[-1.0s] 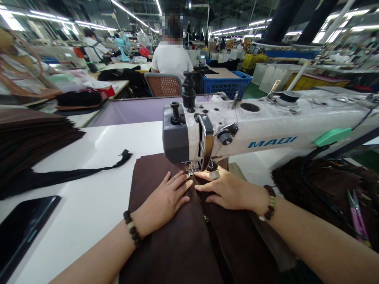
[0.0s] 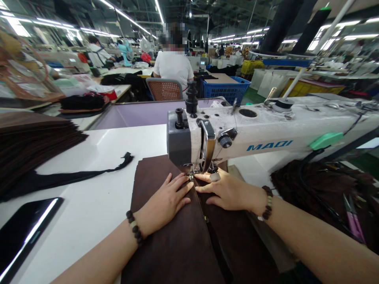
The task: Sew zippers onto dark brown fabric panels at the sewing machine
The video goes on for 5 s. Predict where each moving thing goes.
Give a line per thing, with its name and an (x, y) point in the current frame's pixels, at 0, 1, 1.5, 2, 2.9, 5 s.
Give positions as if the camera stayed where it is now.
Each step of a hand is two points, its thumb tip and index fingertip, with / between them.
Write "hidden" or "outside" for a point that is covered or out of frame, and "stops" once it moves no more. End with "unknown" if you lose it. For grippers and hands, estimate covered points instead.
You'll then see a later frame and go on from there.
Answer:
left hand: (189, 198)/(195, 184) (188, 197)/(196, 186) (188, 197)/(196, 186) (188, 197)/(195, 186) (188, 196)/(196, 186) (163, 251)/(169, 249)
right hand: (207, 203)/(196, 191) (215, 159)/(207, 178) (213, 161)/(209, 180) unknown

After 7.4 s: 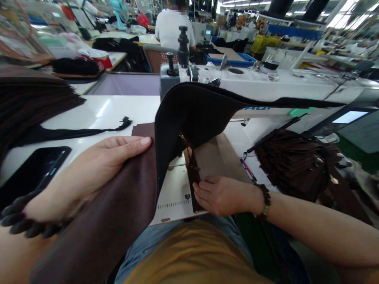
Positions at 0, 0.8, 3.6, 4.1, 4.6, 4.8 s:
dark brown fabric panel with zipper: (166, 138) (163, 137) (192, 189) (193, 191) (191, 188) (190, 187)
left hand: (153, 143)/(153, 153) (149, 146)/(151, 152) (192, 218)/(196, 204) (190, 218)/(202, 207) (193, 222)/(203, 206) (193, 222)/(203, 206)

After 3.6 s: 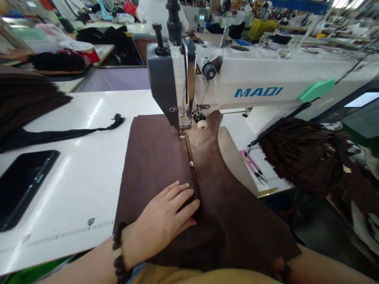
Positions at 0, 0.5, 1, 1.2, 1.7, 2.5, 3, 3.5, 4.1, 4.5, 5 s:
dark brown fabric panel with zipper: (194, 188) (195, 190) (193, 187) (192, 186) (190, 182) (191, 176) (190, 167) (190, 166) (189, 161) (189, 157) (188, 154)
left hand: (196, 219)/(199, 204) (194, 219)/(207, 207) (197, 223)/(207, 206) (197, 223)/(207, 205) (198, 221)/(204, 205) (202, 214)/(206, 197) (196, 199)/(205, 185) (196, 199)/(205, 185) (191, 189)/(200, 177) (188, 182)/(197, 172) (187, 179)/(197, 169)

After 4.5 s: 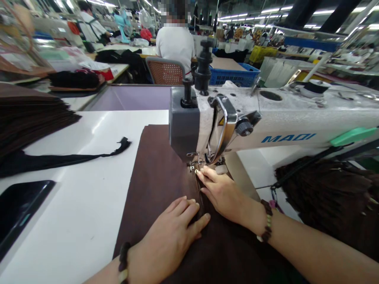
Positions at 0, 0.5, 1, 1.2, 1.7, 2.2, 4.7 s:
dark brown fabric panel with zipper: (200, 195) (199, 191) (199, 184) (198, 182) (197, 184) (197, 185) (195, 171)
left hand: (199, 231)/(210, 217) (198, 225)/(210, 212) (195, 207)/(205, 196) (192, 206)/(203, 196) (199, 215)/(202, 196) (201, 216)/(204, 196) (195, 184)/(197, 173)
right hand: (204, 187)/(196, 174) (203, 182)/(195, 171) (201, 172)/(198, 170) (201, 176)/(197, 172) (206, 180)/(196, 172) (206, 181)/(196, 173) (201, 161)/(200, 165)

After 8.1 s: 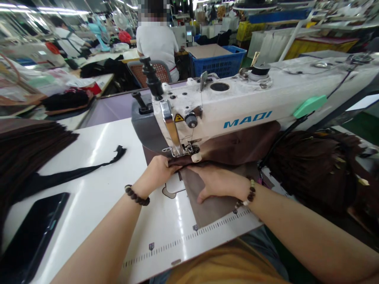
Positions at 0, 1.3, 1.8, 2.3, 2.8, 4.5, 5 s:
dark brown fabric panel with zipper: (210, 151) (226, 164) (227, 165) (223, 166) (223, 166) (224, 161) (223, 159)
left hand: (179, 165)/(182, 163) (180, 174)/(184, 176) (188, 202)/(182, 178) (184, 185)/(181, 171) (189, 187)/(183, 168) (189, 180)/(180, 164) (189, 179)/(180, 166)

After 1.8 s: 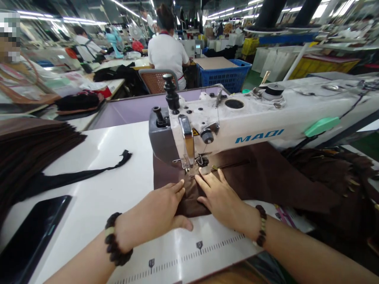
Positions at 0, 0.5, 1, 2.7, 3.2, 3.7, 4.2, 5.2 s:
dark brown fabric panel with zipper: (234, 178) (230, 179) (230, 179) (231, 173) (230, 172) (229, 169) (228, 170) (227, 171)
left hand: (193, 215)/(188, 189) (188, 196)/(186, 181) (193, 199)/(188, 178) (194, 191)/(186, 173) (194, 190)/(185, 175) (193, 189)/(186, 174) (193, 189)/(188, 174) (192, 185)/(187, 172)

